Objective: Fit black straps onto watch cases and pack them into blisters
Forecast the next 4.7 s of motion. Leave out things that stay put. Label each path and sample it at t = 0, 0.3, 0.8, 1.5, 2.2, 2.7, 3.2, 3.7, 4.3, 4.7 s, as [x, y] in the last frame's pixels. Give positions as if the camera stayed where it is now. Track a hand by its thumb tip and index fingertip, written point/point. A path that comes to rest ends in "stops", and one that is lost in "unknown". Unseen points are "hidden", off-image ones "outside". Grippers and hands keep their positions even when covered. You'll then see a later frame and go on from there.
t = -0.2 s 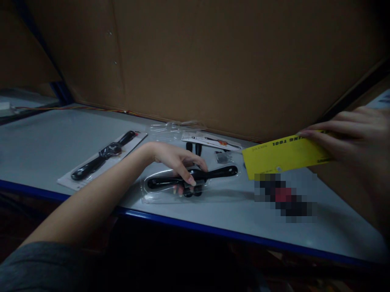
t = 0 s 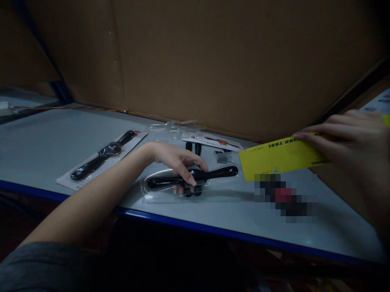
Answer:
yellow backing card: hidden [275, 157] [256, 157] [250, 160] [238, 169] [217, 145] [201, 160] [200, 160] [189, 102] [174, 131]
black two-handled tool in clear blister: [194, 176] [197, 177] [194, 177] [195, 179] [184, 194] [187, 190] [187, 160] [188, 129] [188, 96] [169, 126]
left hand: [195, 186]/[209, 180] [204, 186]/[216, 177] [210, 172]/[215, 170] [201, 193]/[218, 183] [209, 191]/[219, 181] [214, 172]/[220, 160] [211, 164]/[218, 156] [212, 160]/[216, 151] [176, 114]/[188, 99] [168, 138]/[188, 127]

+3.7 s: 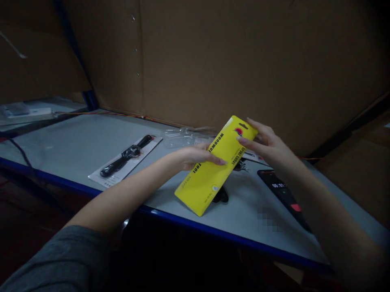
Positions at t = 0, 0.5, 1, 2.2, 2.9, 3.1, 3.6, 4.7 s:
yellow backing card: [218, 164] [207, 111] [191, 137] hidden [130, 141] stops
black two-handled tool in clear blister: [205, 134] [206, 106] [186, 132] hidden [131, 136] stops
black two-handled tool body: hidden [202, 170] [202, 170] [202, 170] [202, 169] [202, 170] [207, 179] [228, 161]
left hand: [227, 166]/[231, 157] [193, 120]/[204, 107] [185, 142]/[204, 132] [162, 133]/[149, 129] [197, 159]/[199, 158] [202, 168]/[203, 161] [207, 175]/[206, 170] [224, 141]/[225, 161]
right hand: [239, 141]/[244, 120] [256, 141]/[260, 125] [255, 143]/[254, 130] [252, 144]/[250, 135] [240, 158]/[239, 157] [233, 159]/[234, 163] [206, 180]/[217, 180] [226, 155]/[228, 162]

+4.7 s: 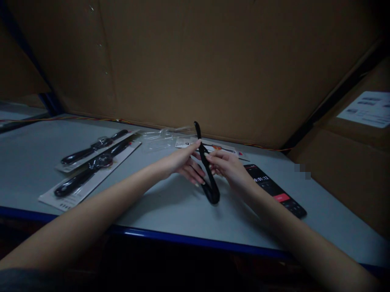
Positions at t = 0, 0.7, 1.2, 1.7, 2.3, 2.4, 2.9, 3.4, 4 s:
black two-handled tool body: [206, 164] [197, 174] [196, 173] [196, 172] [201, 175] [201, 175] [202, 177] [199, 173] [198, 174]
small black cap plate: hidden [216, 162] [217, 168] [218, 167] [218, 161] [218, 162] [214, 162] [224, 152] [219, 155]
small metal blade: hidden hidden [212, 170] [211, 172] [206, 169] [206, 171] [204, 171] [201, 170] [200, 170]
left hand: [202, 142]/[205, 162] [204, 166]/[203, 167] [201, 166]/[203, 167] [201, 163]/[203, 167] [205, 161]/[213, 172] [209, 169]/[214, 173] [213, 182]/[213, 173] [209, 171]/[209, 168] [209, 170]/[209, 169]
right hand: [205, 157]/[208, 163] [216, 164]/[219, 157] [215, 174]/[220, 168] [215, 176]/[217, 164] [213, 170]/[209, 155] [211, 171]/[209, 154] [206, 172]/[205, 157] [216, 155]/[219, 139] [214, 159]/[211, 149]

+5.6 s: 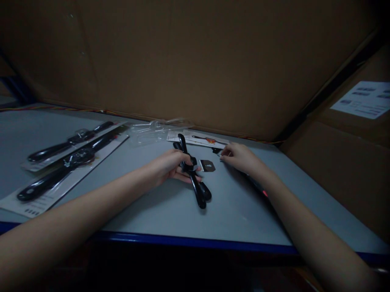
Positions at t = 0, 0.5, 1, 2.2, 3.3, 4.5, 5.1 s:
black two-handled tool body: [190, 166] [191, 167] [193, 169] [196, 169] stops
small silver screw: [221, 159] [212, 149] [202, 159] [195, 162] [197, 161] [197, 163] [198, 164]
left hand: [195, 165]/[196, 162] [197, 166]/[200, 164] [199, 171]/[201, 162] [201, 174]/[201, 162] [204, 176]/[205, 163] stops
right hand: [220, 157]/[222, 158] [214, 148]/[214, 149] [205, 156]/[203, 157] [200, 161]/[198, 165] [198, 161]/[200, 162] [199, 164]/[210, 170] [200, 165]/[210, 174]

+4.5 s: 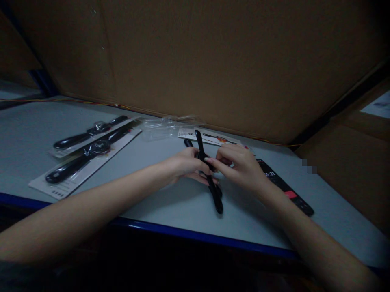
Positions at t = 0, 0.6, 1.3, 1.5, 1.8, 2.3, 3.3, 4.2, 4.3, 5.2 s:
right hand: [209, 161]/[221, 168] [211, 162]/[220, 171] [212, 159]/[213, 159] [210, 162]/[215, 162] [214, 158]/[214, 162] [214, 159]/[216, 163] [209, 163]/[218, 166] [213, 161]/[211, 159] [213, 163]/[210, 157] [213, 166]/[213, 162]

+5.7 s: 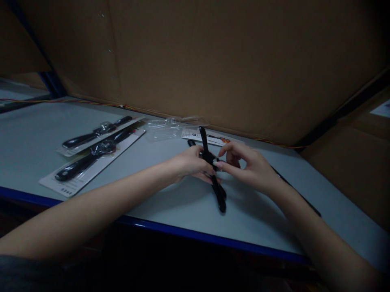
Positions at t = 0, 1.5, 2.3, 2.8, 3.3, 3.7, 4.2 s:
black two-handled tool body: [210, 165] [210, 167] [216, 163] [201, 168] [198, 171] [198, 169] hidden
small black cap plate: [211, 161] hidden [220, 160] [204, 166] [201, 169] [201, 166] hidden
small silver screw: [216, 161] [213, 161] [223, 162] [216, 163] [210, 165] [206, 166] hidden
empty clear plastic blister: [172, 123] [172, 123] [172, 123] [172, 123] [171, 122] [174, 115] [218, 162]
left hand: [218, 176]/[218, 159] [218, 177]/[220, 162] [221, 168]/[227, 153] [213, 165]/[213, 166] [217, 168]/[212, 173] [214, 158]/[211, 169] unknown
right hand: [217, 165]/[220, 161] [214, 162]/[222, 166] [229, 145]/[233, 158] [227, 136]/[230, 140] [183, 132]/[179, 119] [193, 118]/[190, 119] [228, 129]/[220, 125]

